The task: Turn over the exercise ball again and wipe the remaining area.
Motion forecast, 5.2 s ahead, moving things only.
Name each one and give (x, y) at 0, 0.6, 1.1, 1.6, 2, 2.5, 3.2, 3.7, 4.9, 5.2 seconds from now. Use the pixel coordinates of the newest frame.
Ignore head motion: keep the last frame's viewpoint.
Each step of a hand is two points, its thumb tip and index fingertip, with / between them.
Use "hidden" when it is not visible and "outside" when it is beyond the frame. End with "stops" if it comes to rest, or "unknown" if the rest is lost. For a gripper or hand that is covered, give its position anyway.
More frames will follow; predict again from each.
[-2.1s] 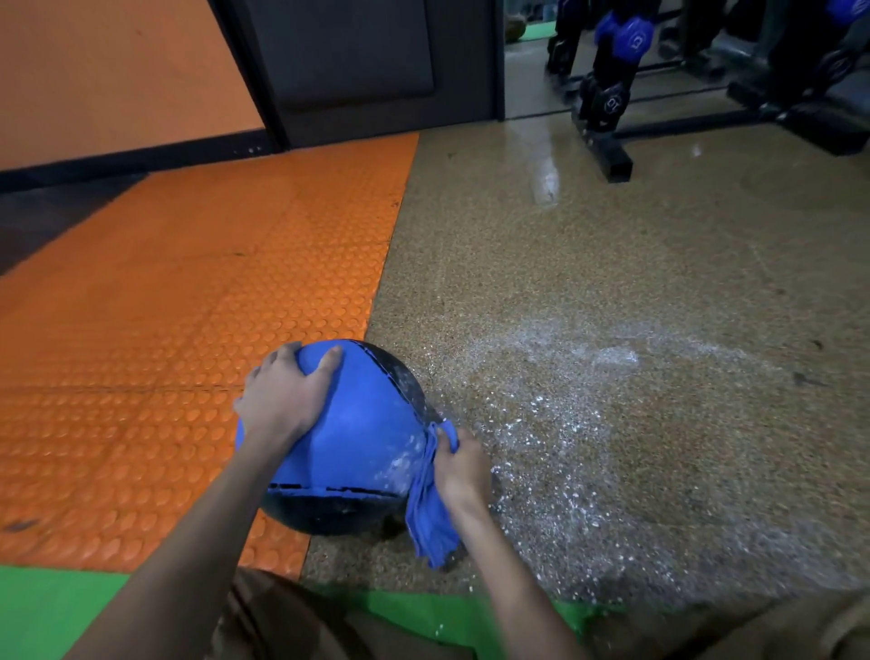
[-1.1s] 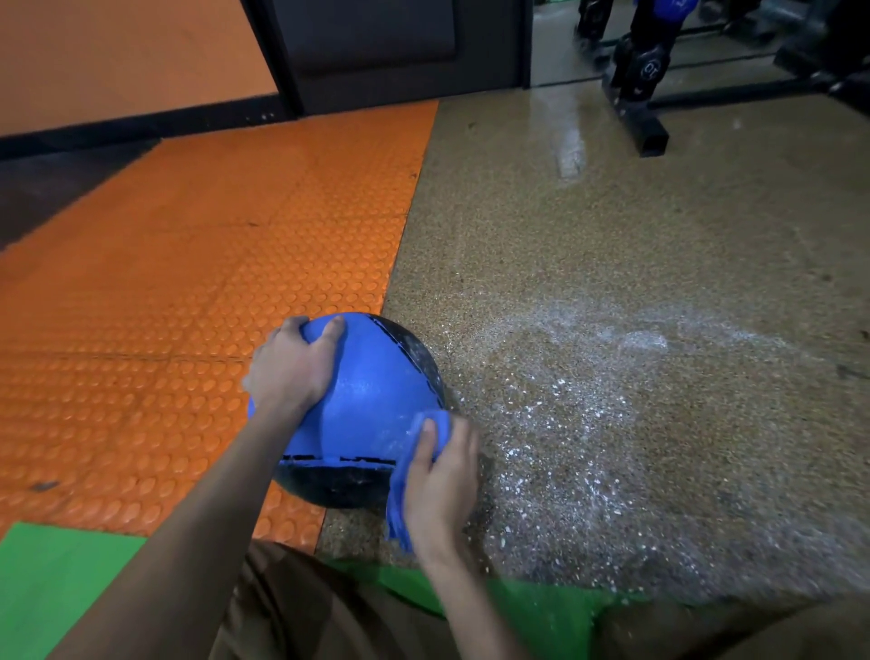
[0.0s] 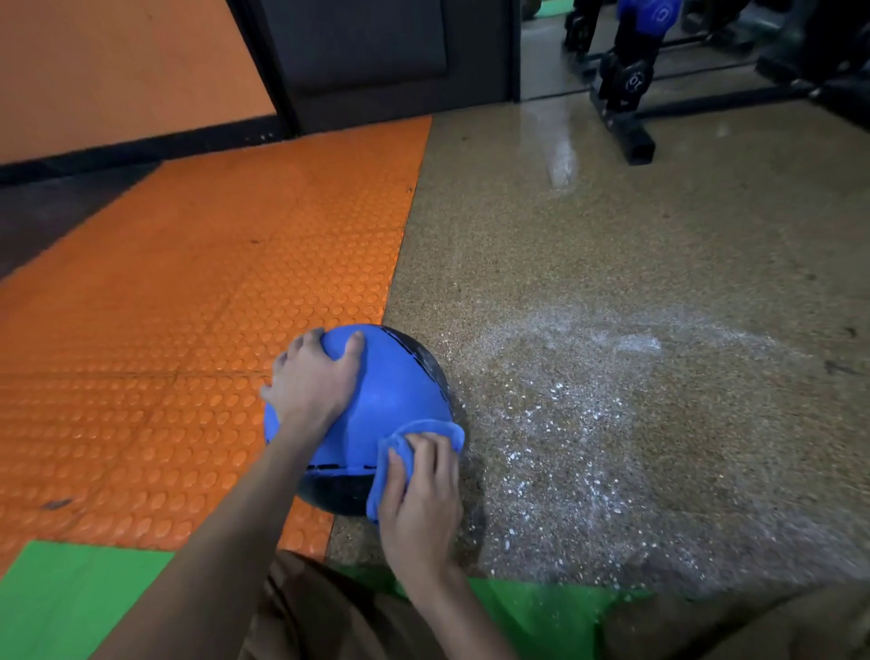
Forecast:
blue and black medicine ball: (360, 420) (387, 438) (375, 421) (360, 419) (361, 419) (362, 417) (359, 422) (362, 416) (373, 393) (369, 401)
blue cleaning cloth: (408, 452) (463, 460) (436, 429) (417, 449) (409, 471) (429, 448) (456, 455) (432, 501) (426, 446) (405, 464)
left hand: (355, 329)/(321, 326) (398, 381)/(396, 347) (362, 338)/(359, 321) (328, 336)/(332, 323) (325, 338)/(328, 324) (322, 333)/(325, 321) (315, 344)/(319, 330) (320, 328)/(321, 324) (351, 303)/(326, 309) (373, 347)/(329, 315)
right hand: (395, 443)/(397, 438) (468, 397)/(468, 401) (416, 414)/(416, 415) (425, 409)/(427, 411) (418, 415)/(419, 421) (437, 388)/(435, 402) (452, 381)/(444, 395) (457, 440)/(448, 444) (451, 390)/(448, 402) (414, 410)/(421, 416)

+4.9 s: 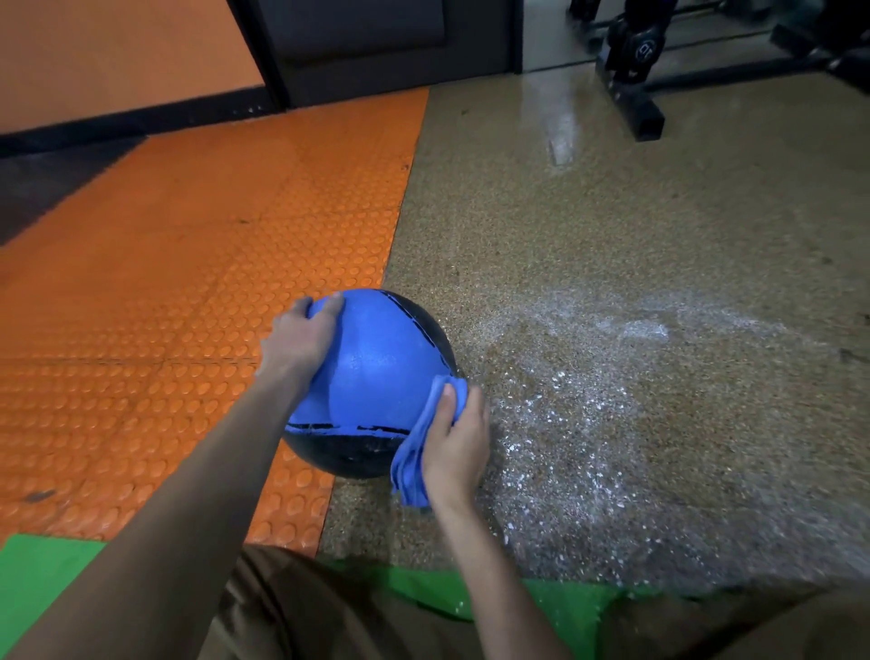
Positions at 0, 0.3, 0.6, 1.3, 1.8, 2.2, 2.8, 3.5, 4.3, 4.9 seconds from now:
blue and black medicine ball: (366, 384) (361, 394) (363, 397) (497, 420) (563, 397) (558, 401) (542, 402) (538, 403) (539, 404) (545, 401)
blue cleaning cloth: (421, 441) (400, 462) (476, 497) (621, 439) (743, 418) (724, 413) (648, 391) (642, 397) (647, 395) (661, 427)
left hand: (341, 289)/(315, 294) (364, 337)/(318, 301) (370, 330)/(309, 312) (543, 408)/(534, 340) (680, 350)/(658, 318) (646, 300)/(593, 302) (587, 291)/(562, 281) (587, 292)/(562, 284) (598, 297)/(569, 284) (598, 289)/(569, 283)
right hand: (449, 382)/(446, 394) (409, 406)/(416, 410) (456, 432)/(458, 426) (640, 359)/(636, 381) (760, 328)/(759, 331) (737, 323)/(749, 322) (648, 353)/(652, 339) (634, 359)/(638, 343) (620, 383)/(624, 346) (678, 368)/(671, 349)

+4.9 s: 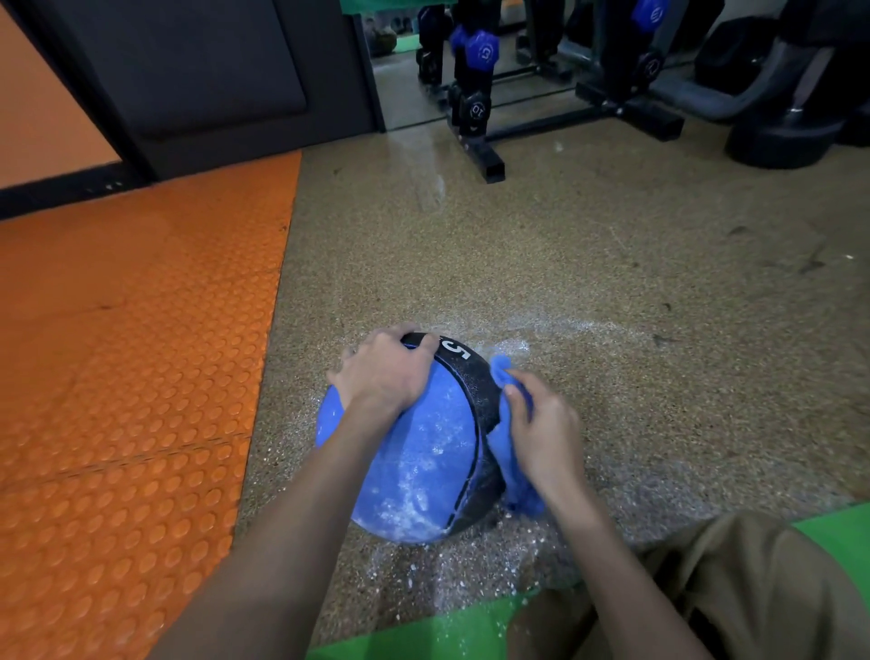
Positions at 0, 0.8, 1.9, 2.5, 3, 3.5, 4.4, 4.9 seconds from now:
blue cleaning cloth: (511, 438) (501, 449) (501, 376) (510, 371) (518, 392) (514, 383) (518, 394) (490, 368)
left hand: (434, 328)/(417, 325) (419, 329)/(410, 328) (431, 337)/(408, 328) (454, 336)/(436, 325) (434, 344)/(429, 333) (438, 347)/(431, 337) (451, 330)/(442, 325) (413, 326)/(414, 323)
right hand: (512, 383)/(508, 367) (494, 413)/(502, 377) (485, 362)/(483, 340) (501, 357)/(492, 341) (463, 359)/(458, 343) (466, 352)/(464, 332) (519, 379)/(519, 358) (470, 386)/(472, 349)

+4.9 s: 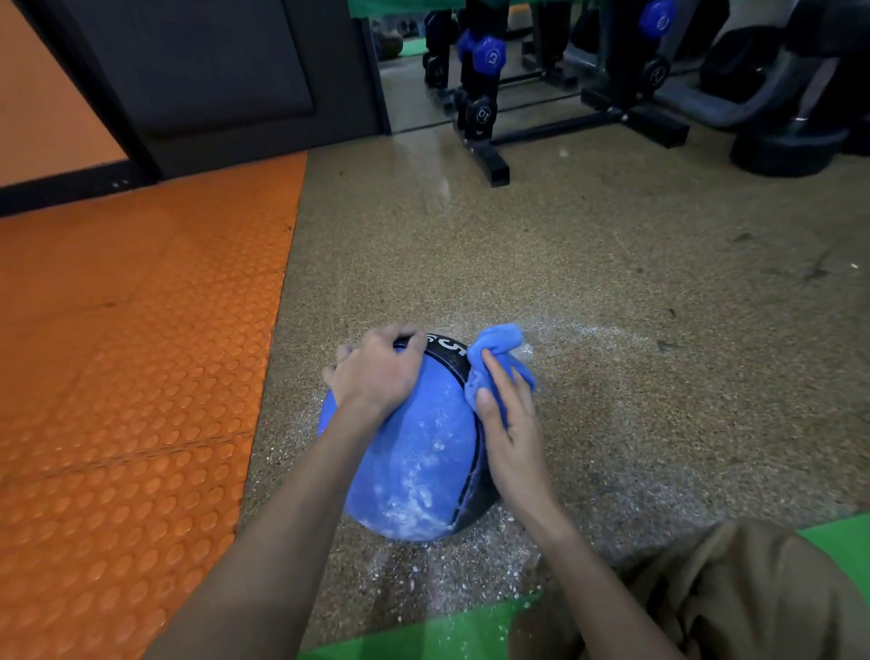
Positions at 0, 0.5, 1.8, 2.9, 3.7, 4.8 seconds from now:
blue and black medicine ball: (415, 437) (430, 437) (430, 437) (439, 434) (448, 429) (467, 422)
blue cleaning cloth: (496, 370) (501, 359) (507, 391) (541, 409) (496, 410) (529, 404)
left hand: (420, 327)/(420, 324) (423, 334)/(417, 325) (412, 346)/(408, 327) (414, 344)/(414, 322) (431, 336)/(429, 321) (460, 337)/(458, 317)
right hand: (477, 388)/(479, 351) (475, 388)/(473, 359) (465, 405)/(468, 395) (527, 375)/(524, 378) (457, 398)/(466, 384) (499, 389)/(509, 376)

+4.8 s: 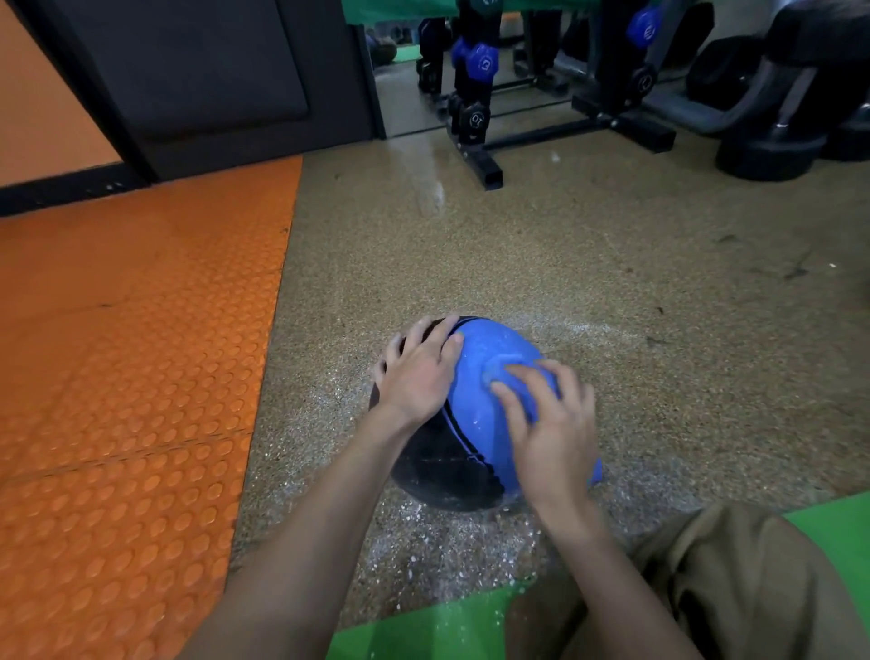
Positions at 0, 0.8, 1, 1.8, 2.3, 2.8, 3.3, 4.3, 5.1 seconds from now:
blue cleaning cloth: (523, 393) (502, 425) (534, 381) (496, 416) (500, 411) (529, 393) (532, 391) (553, 411) (549, 405)
left hand: (457, 332)/(454, 313) (465, 325)/(468, 306) (462, 331)/(465, 310) (451, 334)/(450, 317) (449, 334)/(454, 314) (438, 335)/(446, 316) stops
right hand: (494, 379)/(504, 368) (466, 420)/(470, 405) (513, 369)/(520, 358) (463, 412)/(469, 395) (474, 401)/(482, 387) (507, 382)/(517, 377) (513, 380)/(520, 376) (547, 371)/(546, 373) (537, 373)/(537, 374)

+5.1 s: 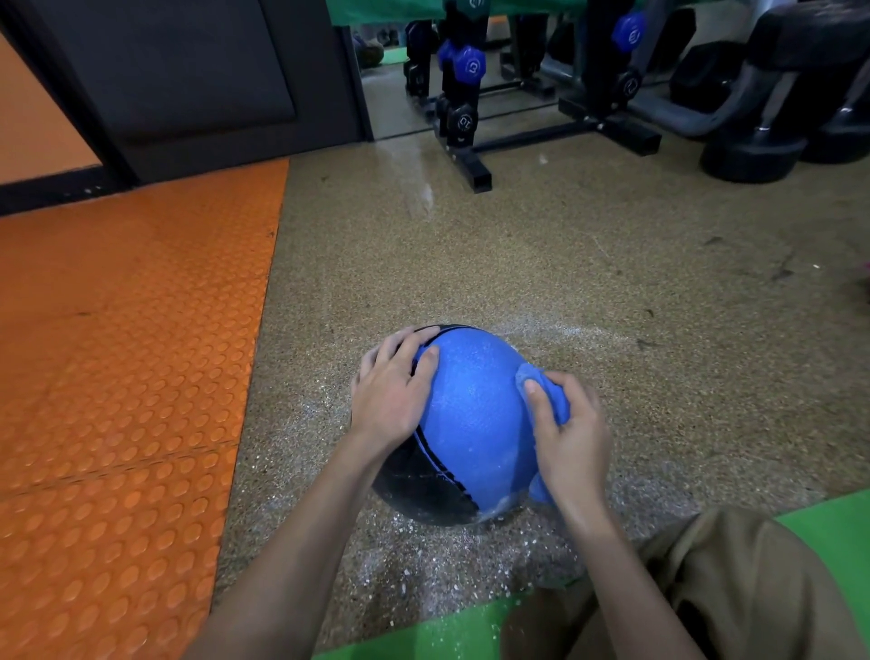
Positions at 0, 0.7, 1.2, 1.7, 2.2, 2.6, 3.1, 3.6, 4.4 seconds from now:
blue and black medicine ball: (450, 425) (451, 424) (451, 424) (449, 424) (446, 426) (450, 425) (449, 421) (445, 419) (431, 422)
blue cleaning cloth: (542, 412) (550, 420) (514, 410) (512, 409) (501, 422) (521, 408) (500, 423) (497, 424) (528, 455)
left hand: (432, 345)/(438, 323) (438, 340)/(443, 322) (439, 340)/(440, 325) (433, 344)/(436, 325) (427, 345)/(430, 326) (437, 337)/(437, 323) (433, 335)/(436, 321) (416, 334)/(420, 319) (389, 345)/(388, 330)
right hand: (530, 381)/(530, 381) (540, 391)/(544, 393) (495, 400)/(502, 394) (494, 402)/(501, 393) (474, 418)/(484, 397) (502, 396)/(510, 388) (476, 418)/(482, 402) (475, 425)/(481, 409) (531, 393)/(524, 403)

